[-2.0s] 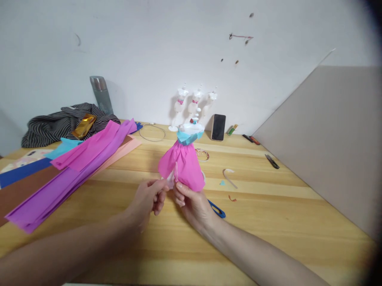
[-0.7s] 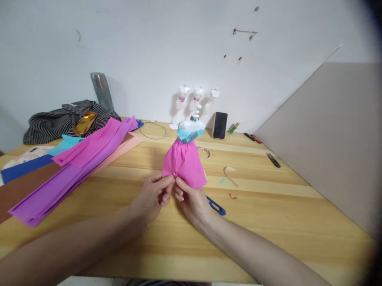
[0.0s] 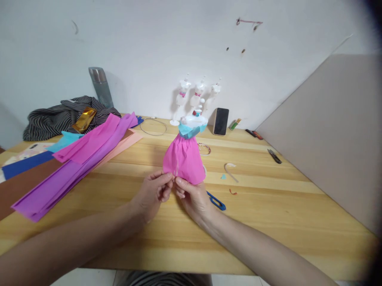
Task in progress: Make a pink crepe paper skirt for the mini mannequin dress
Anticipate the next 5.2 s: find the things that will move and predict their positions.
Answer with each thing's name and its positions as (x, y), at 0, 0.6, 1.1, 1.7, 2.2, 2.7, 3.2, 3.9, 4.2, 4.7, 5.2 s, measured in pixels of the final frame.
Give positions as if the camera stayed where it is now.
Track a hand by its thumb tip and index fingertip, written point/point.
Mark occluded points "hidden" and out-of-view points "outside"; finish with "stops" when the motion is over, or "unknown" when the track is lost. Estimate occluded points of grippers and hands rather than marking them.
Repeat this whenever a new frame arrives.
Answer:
left hand: (175, 174)/(170, 184) (180, 175)/(172, 184) (180, 176)/(172, 183) (168, 171)/(162, 177) (174, 173)/(168, 179) stops

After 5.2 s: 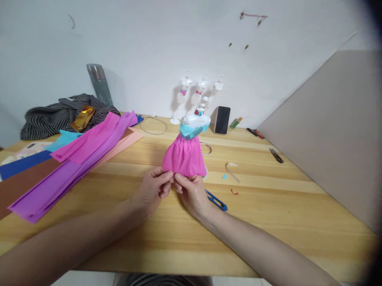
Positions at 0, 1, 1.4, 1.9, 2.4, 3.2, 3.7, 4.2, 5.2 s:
left hand: (176, 173)/(170, 180) (176, 172)/(172, 175) (177, 173)/(172, 179) (177, 173)/(172, 179) (167, 155)/(158, 153) (185, 146)/(188, 129) (185, 144)/(189, 126) (184, 145)/(188, 129) (167, 166)/(162, 170)
right hand: (175, 174)/(178, 185) (173, 168)/(171, 182) (176, 165)/(181, 178) (179, 164)/(183, 175) (180, 164)/(186, 160) (179, 165)/(186, 153) (176, 173)/(182, 163) (172, 177)/(176, 178) (170, 173)/(174, 184)

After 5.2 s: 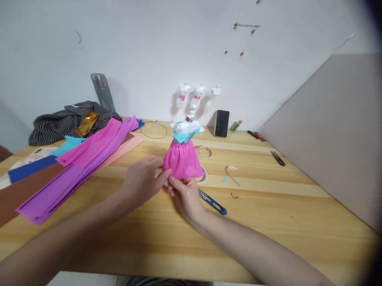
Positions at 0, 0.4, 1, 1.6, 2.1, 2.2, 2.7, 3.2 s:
mini mannequin in blue top and pink paper skirt: (182, 153) (182, 152) (182, 153) (183, 153) (166, 144) (163, 147) (151, 171) (158, 179)
left hand: (166, 169)/(161, 174) (161, 163)/(152, 175) (168, 172)/(157, 180) (188, 143)/(179, 138) (163, 125)/(161, 124) (159, 127)/(158, 125) (164, 145)/(162, 142) (169, 154)/(170, 150)
right hand: (169, 176)/(173, 187) (167, 177)/(173, 188) (165, 181)/(171, 188) (156, 197)/(155, 205) (152, 217)/(152, 225) (151, 231)/(152, 239) (190, 208)/(201, 216) (188, 175)/(179, 171)

